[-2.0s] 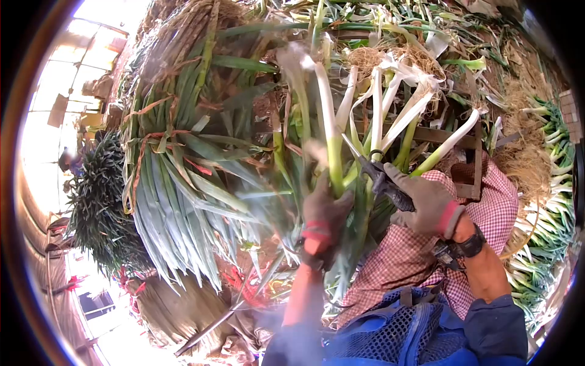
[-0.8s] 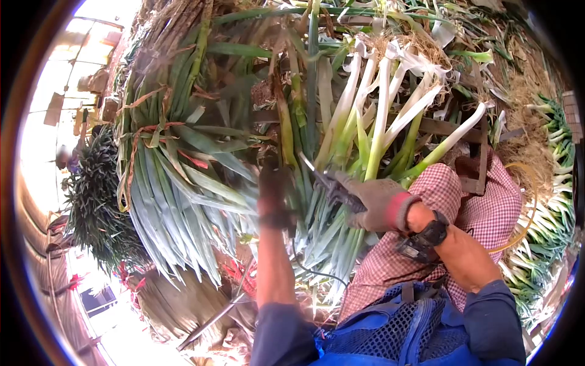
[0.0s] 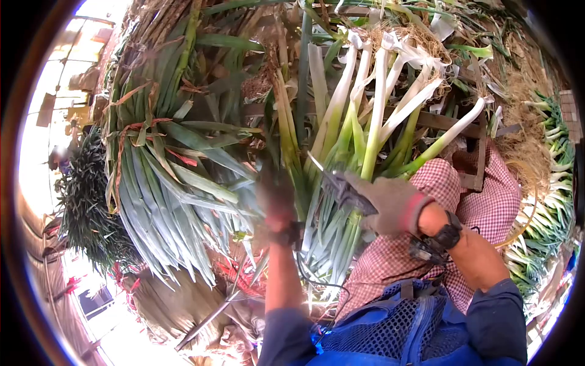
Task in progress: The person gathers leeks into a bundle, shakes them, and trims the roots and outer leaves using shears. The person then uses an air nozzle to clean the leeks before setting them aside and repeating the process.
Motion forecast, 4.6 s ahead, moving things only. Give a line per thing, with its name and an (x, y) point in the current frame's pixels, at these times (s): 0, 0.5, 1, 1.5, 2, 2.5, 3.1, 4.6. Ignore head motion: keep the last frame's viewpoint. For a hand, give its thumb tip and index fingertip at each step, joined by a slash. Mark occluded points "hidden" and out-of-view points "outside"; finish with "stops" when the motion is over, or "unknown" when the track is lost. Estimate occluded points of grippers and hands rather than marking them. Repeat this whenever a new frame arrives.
black air blow gun with yellow hose: (341, 188) (307, 115) (312, 120) (327, 149) (364, 185) (352, 150) (392, 137) (339, 144)
handful of slender leeks: (290, 156) (282, 139) (291, 150) (294, 157) (298, 150) (316, 141) (327, 110) (314, 122)
pair of thin leeks: hidden hidden hidden hidden hidden hidden (281, 86) (275, 104)
left hand: (283, 167)/(274, 156) (303, 143)/(282, 142) (308, 168)/(287, 161) (313, 176)/(295, 168) (316, 166)/(301, 156) (324, 160)/(308, 151) (288, 100)/(278, 98) (290, 118)/(287, 117)
right hand: (366, 222)/(352, 171) (328, 140)/(314, 99) (333, 141)/(318, 105) (345, 178)/(326, 132) (388, 221)/(372, 164) (373, 185)/(362, 128) (405, 178)/(406, 117) (354, 185)/(348, 131)

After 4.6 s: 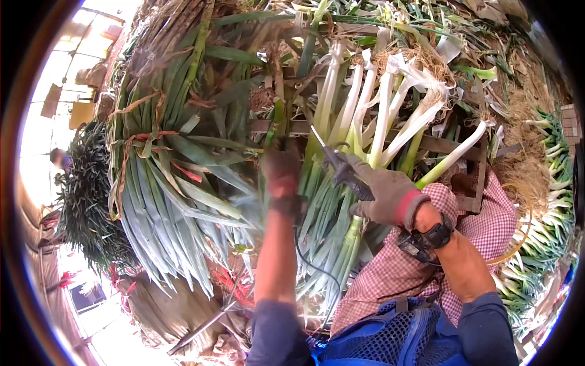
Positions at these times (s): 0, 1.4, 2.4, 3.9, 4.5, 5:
black air blow gun with yellow hose: (343, 169) (330, 185) (324, 169) (348, 225) (390, 217) (465, 189)
bunch of thick peeled leeks with roots: (378, 154) (378, 154) (378, 154) (378, 154) (378, 154) (374, 168)
pair of thin leeks: (281, 124) (284, 133) (289, 159) (286, 167) (301, 129) (334, 132)
left hand: (295, 139)/(292, 137) (287, 149)/(281, 144) (290, 200)/(291, 191) (278, 205)/(273, 191) (310, 140)/(295, 128) (382, 179)/(362, 159)
right hand: (355, 209)/(351, 156) (346, 220)/(336, 171) (342, 200)/(332, 152) (379, 260)/(361, 208) (411, 254)/(410, 200) (460, 220)/(487, 177)

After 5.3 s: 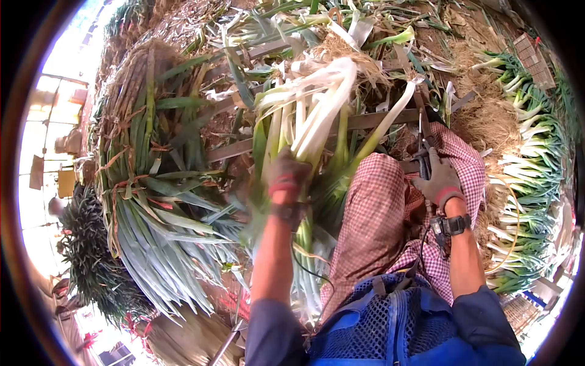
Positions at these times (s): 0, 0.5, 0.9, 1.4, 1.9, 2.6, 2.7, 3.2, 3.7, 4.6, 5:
black air blow gun with yellow hose: (424, 157) (405, 154) stops
bunch of thick peeled leeks with roots: (300, 160) (258, 178) (229, 187) (275, 190) (269, 183) (231, 264) (225, 258) (250, 222) (198, 244) (272, 225) (300, 222)
left hand: (307, 162)/(294, 153) (267, 191)/(263, 175) (255, 207)/(248, 184) (306, 193)/(288, 166) (275, 183)/(259, 160) (218, 258)/(212, 235) (234, 254)/(228, 233) (286, 245)/(276, 213) (215, 257)/(220, 252) (296, 248)/(285, 209) (320, 238)/(309, 219)
right hand: (417, 177)/(434, 145) (314, 116)/(319, 128) (275, 112)/(259, 130) (305, 173)/(277, 144) (303, 241)/(279, 201) (244, 81)/(203, 103) (275, 130)/(230, 146) (295, 152)/(302, 144) (421, 79)/(417, 68) (364, 66)/(373, 71) (347, 133)/(347, 134)

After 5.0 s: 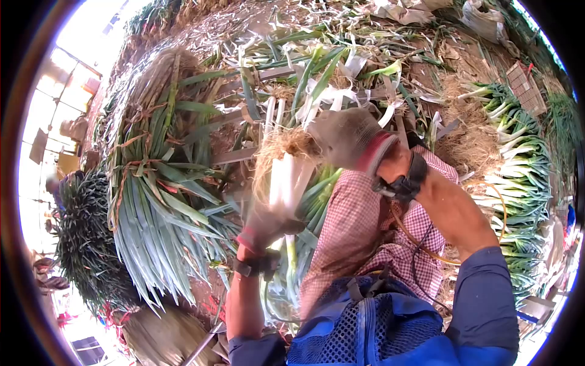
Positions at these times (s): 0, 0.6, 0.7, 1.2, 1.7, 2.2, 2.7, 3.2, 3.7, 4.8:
bunch of thick peeled leeks with roots: (285, 201) (313, 196) (308, 201) (306, 129) (347, 120) (355, 133) (335, 167) (332, 174) (332, 176) (329, 170)
left hand: (301, 219)/(293, 204) (315, 212)/(303, 200) (319, 218)/(309, 201) (222, 210)/(213, 198) (289, 187)/(290, 182) (289, 159)/(285, 152) (260, 215)/(257, 217) (298, 171)/(302, 167) (296, 177)/(296, 170) (351, 212)/(355, 202)
right hand: (325, 131)/(325, 132) (329, 176)/(303, 162) (312, 193)/(294, 187) (405, 59)/(381, 42) (474, 62)/(462, 42) (498, 102)/(485, 73) (459, 107)/(445, 93) (451, 135)/(437, 110) (440, 136)/(430, 115) (425, 146)/(418, 123)

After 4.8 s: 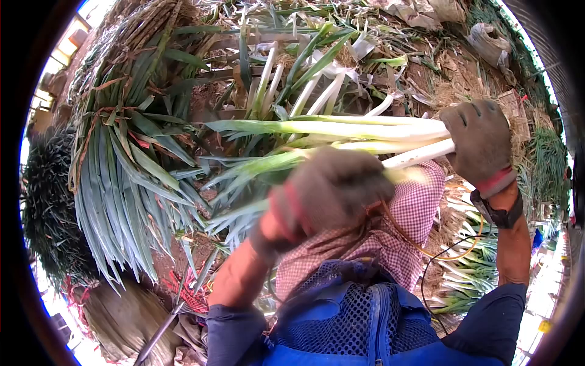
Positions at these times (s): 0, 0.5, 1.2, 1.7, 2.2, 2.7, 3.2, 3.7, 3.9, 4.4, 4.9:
bunch of thick peeled leeks with roots: (343, 140) (342, 133) (346, 125) (345, 103) (338, 118) (340, 120) (337, 114) (397, 105) (470, 106) (534, 239) hidden
left hand: (384, 186)/(386, 176) (260, 259)/(258, 254) (368, 204)/(373, 205) (287, 104)/(287, 114) (322, 143)/(329, 139) (316, 149)/(323, 149) (320, 200)/(326, 195) (166, 229)/(170, 228) (183, 178)/(181, 177) (304, 162)/(299, 165) (242, 85)/(241, 85)
right hand: (446, 136)/(449, 112) (452, 111)/(446, 95) (464, 119)/(453, 95) (457, 138)/(450, 128) (452, 148)/(449, 132) (455, 145)/(454, 130) (458, 132)/(452, 113) (481, 126)/(478, 99) (535, 150)/(538, 139) (505, 269)/(504, 261) (494, 206)/(490, 204)

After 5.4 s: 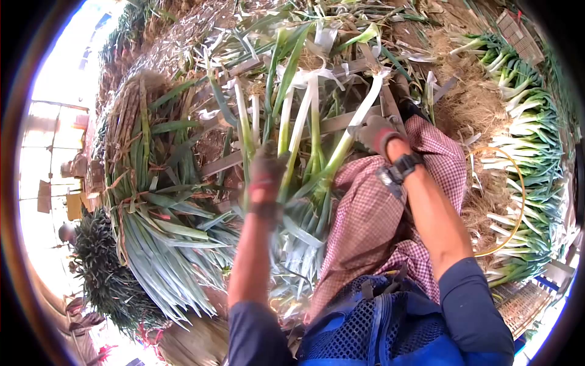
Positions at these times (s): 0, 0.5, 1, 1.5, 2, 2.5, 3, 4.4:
pair of thin leeks: (250, 142) (250, 142) (250, 142) (250, 136) (253, 162) (251, 161) (243, 166) (220, 241)
single curved peeled leek: (339, 154) (310, 139) (327, 141) (325, 137) (323, 139) (324, 142) (318, 149) hidden
small bunch of peeled leeks: (297, 151) (285, 135) (306, 139) (309, 134) (307, 134) (307, 137) (297, 141) (245, 194)
left hand: (286, 150)/(277, 141) (293, 151)/(275, 137) (312, 152)/(307, 137) (257, 134)/(247, 128) (255, 170)/(246, 163) (260, 168)/(248, 162) (252, 174)/(251, 156) (256, 258)/(222, 238)
right hand: (348, 127)/(361, 129) (308, 127)/(321, 121) (330, 116)/(312, 125) (325, 131)/(316, 131) (324, 128)/(316, 132) (320, 135)/(313, 131) (313, 133)/(301, 134) (238, 163)/(207, 185)

